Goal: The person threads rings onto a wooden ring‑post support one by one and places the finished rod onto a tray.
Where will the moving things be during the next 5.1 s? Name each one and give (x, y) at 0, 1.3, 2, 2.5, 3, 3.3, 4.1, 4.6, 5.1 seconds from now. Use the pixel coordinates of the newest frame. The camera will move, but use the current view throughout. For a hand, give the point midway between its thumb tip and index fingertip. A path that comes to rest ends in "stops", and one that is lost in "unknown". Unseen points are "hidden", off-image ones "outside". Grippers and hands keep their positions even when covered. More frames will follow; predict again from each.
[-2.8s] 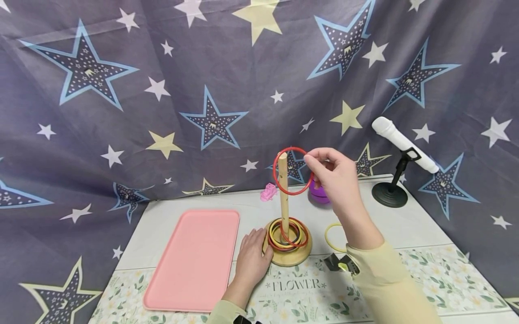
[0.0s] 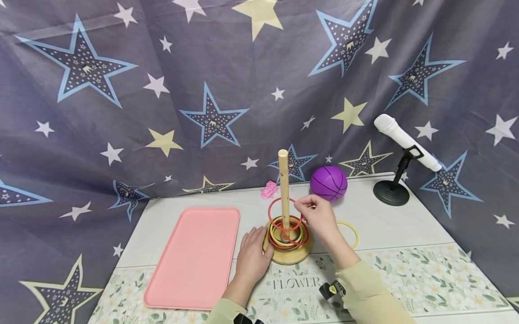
red plastic ring: (285, 214) (285, 230) stops
right hand: (291, 204) (289, 218) (291, 217) (300, 213) (314, 212) (322, 213) (342, 217) (347, 220) (348, 223)

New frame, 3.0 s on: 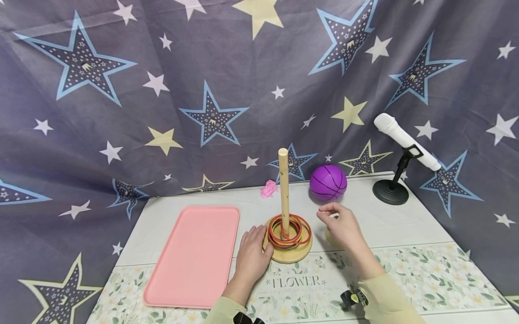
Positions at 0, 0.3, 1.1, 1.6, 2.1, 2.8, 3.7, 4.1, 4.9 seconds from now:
right hand: (313, 211) (322, 212) (342, 216) (347, 219) (347, 222) (347, 224) (346, 230) stops

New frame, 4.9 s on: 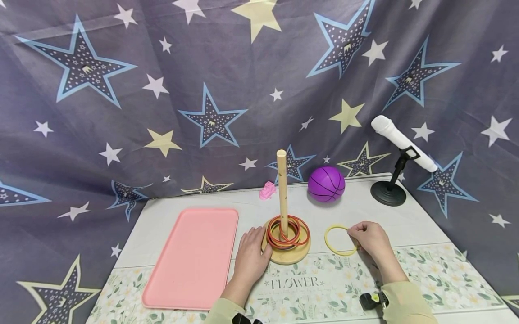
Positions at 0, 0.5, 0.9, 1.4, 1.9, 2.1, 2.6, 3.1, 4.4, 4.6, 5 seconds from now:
yellow plastic ring: (341, 239) (340, 239) (341, 234) (339, 226) (335, 221) (334, 218) (327, 210) (317, 202) (285, 173) (284, 170) (280, 166)
right hand: (345, 231) (343, 229) (344, 224) (341, 215) (338, 207) (336, 204) (330, 196) (320, 187) (294, 158) (293, 157) (290, 155)

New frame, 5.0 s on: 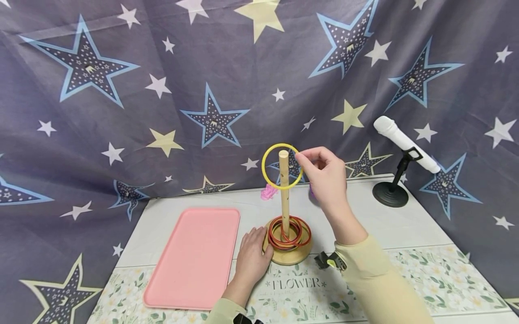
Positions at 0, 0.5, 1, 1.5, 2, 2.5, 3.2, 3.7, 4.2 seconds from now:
yellow plastic ring: (282, 167) (280, 167) (280, 176) (284, 187) (285, 197) (286, 205) (285, 215) (285, 222) (285, 227)
right hand: (292, 155) (291, 158) (291, 168) (294, 179) (294, 189) (293, 197) (292, 206) (291, 212) (290, 215)

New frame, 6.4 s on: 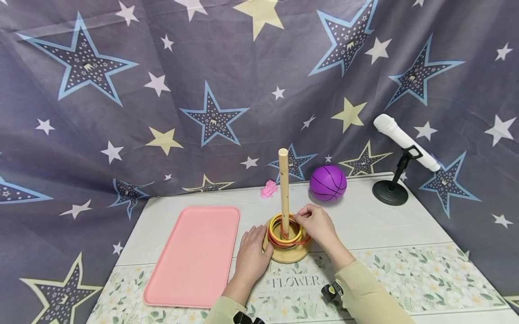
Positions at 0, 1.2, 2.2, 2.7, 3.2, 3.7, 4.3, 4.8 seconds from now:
right hand: (291, 216) (287, 201) (276, 198) stops

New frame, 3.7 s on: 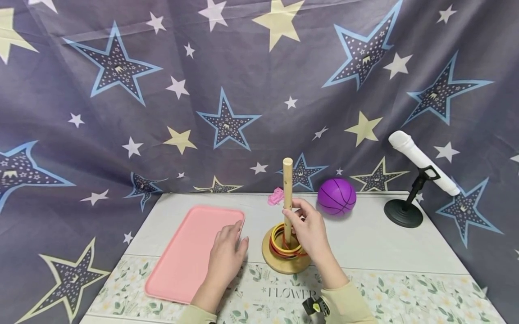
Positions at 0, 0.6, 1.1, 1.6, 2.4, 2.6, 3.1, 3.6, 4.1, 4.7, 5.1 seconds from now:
red plastic ring: (286, 240) (286, 240) (286, 240) (286, 240) (286, 240) (286, 240) (286, 240) (287, 239) (282, 238) (253, 233) (235, 235)
yellow plastic ring: (287, 238) (287, 238) (287, 238) (287, 238) (287, 238) (287, 238) (287, 238) (287, 236) (283, 235) (254, 231) (236, 231)
wooden ring post with round base: (287, 223) (288, 223) (288, 223) (288, 222) (288, 222) (288, 222) (288, 222) (288, 222) (283, 221) (252, 214) (234, 214)
left hand: (239, 228) (210, 222) (187, 224) (173, 229) (164, 242) (163, 245) (166, 248) (169, 250) stops
right hand: (279, 206) (279, 207) (279, 207) (279, 207) (279, 206) (279, 206) (279, 206) (278, 205) (273, 203) (242, 196) (223, 195)

